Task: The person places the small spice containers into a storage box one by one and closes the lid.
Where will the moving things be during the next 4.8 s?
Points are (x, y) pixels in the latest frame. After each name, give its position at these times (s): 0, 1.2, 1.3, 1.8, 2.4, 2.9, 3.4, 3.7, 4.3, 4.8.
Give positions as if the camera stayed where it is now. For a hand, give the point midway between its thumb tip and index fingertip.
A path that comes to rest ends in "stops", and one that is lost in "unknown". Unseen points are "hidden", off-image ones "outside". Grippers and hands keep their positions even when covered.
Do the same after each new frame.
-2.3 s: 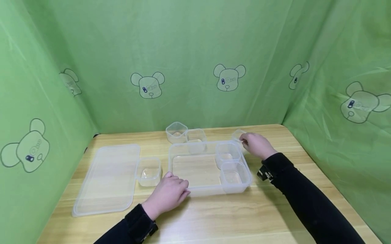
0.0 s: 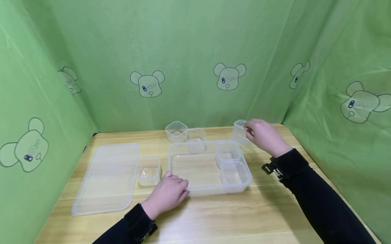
small clear square spice container: (243, 132) (226, 134) (224, 135) (215, 138) (207, 142) (206, 145) (207, 147) (207, 150) (207, 155) (208, 156)
right hand: (255, 129) (239, 133) (238, 134) (229, 139) (222, 145) (221, 147) (224, 150) (224, 153) (225, 155) (225, 156)

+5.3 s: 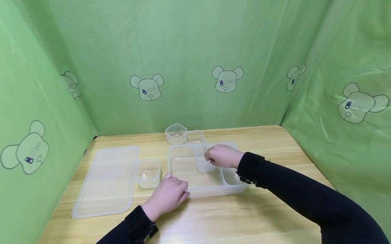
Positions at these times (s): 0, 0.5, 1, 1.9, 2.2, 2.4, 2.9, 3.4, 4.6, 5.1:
left hand: (196, 192) (196, 191) (196, 191) (196, 191) (196, 191) (196, 191) (196, 191) (196, 192) (194, 187) (175, 172)
right hand: (222, 160) (221, 161) (222, 159) (234, 151) (239, 150) (243, 151) (248, 155) stops

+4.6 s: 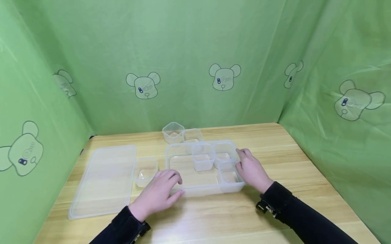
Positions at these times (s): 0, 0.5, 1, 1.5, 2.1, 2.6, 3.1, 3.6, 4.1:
small clear square spice container: (146, 171) (146, 171) (146, 171) (146, 172) (146, 173) (147, 173) (149, 161) (153, 151) (166, 148)
left hand: (192, 186) (172, 172) (162, 175) (161, 180) (160, 178) (160, 173) (164, 163) (168, 154) (181, 151)

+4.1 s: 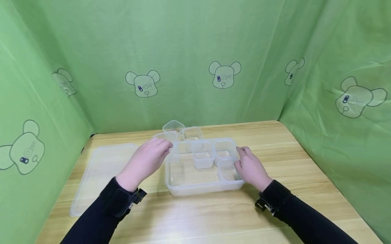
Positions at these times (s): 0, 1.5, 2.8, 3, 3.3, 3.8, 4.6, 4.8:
small clear square spice container: (166, 146) (179, 163) (179, 160) (179, 160) (179, 158) stops
left hand: (180, 149) (193, 167) (194, 165) (194, 164) (194, 162) stops

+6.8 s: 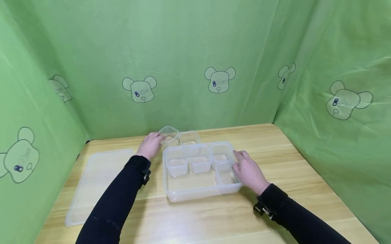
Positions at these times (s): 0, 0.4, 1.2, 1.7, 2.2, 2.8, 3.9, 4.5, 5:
small clear square spice container: (169, 137) (166, 140) (158, 144) (154, 137) (161, 137) (177, 145) (199, 169) (201, 171) (202, 175)
left hand: (174, 141) (175, 146) (171, 145) (169, 142) (177, 144) (192, 152) (217, 175) (218, 179) (219, 182)

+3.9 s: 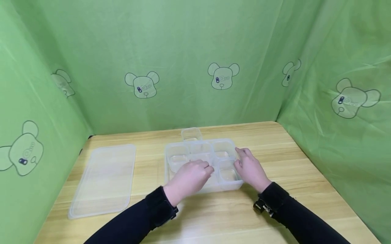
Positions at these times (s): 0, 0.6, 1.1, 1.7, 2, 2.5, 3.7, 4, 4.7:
small clear square spice container: (201, 166) (203, 168) (204, 172) (205, 174) stops
left hand: (219, 172) (220, 176) (220, 179) (222, 181) (223, 181) (222, 182) (204, 154) (201, 145) (192, 133)

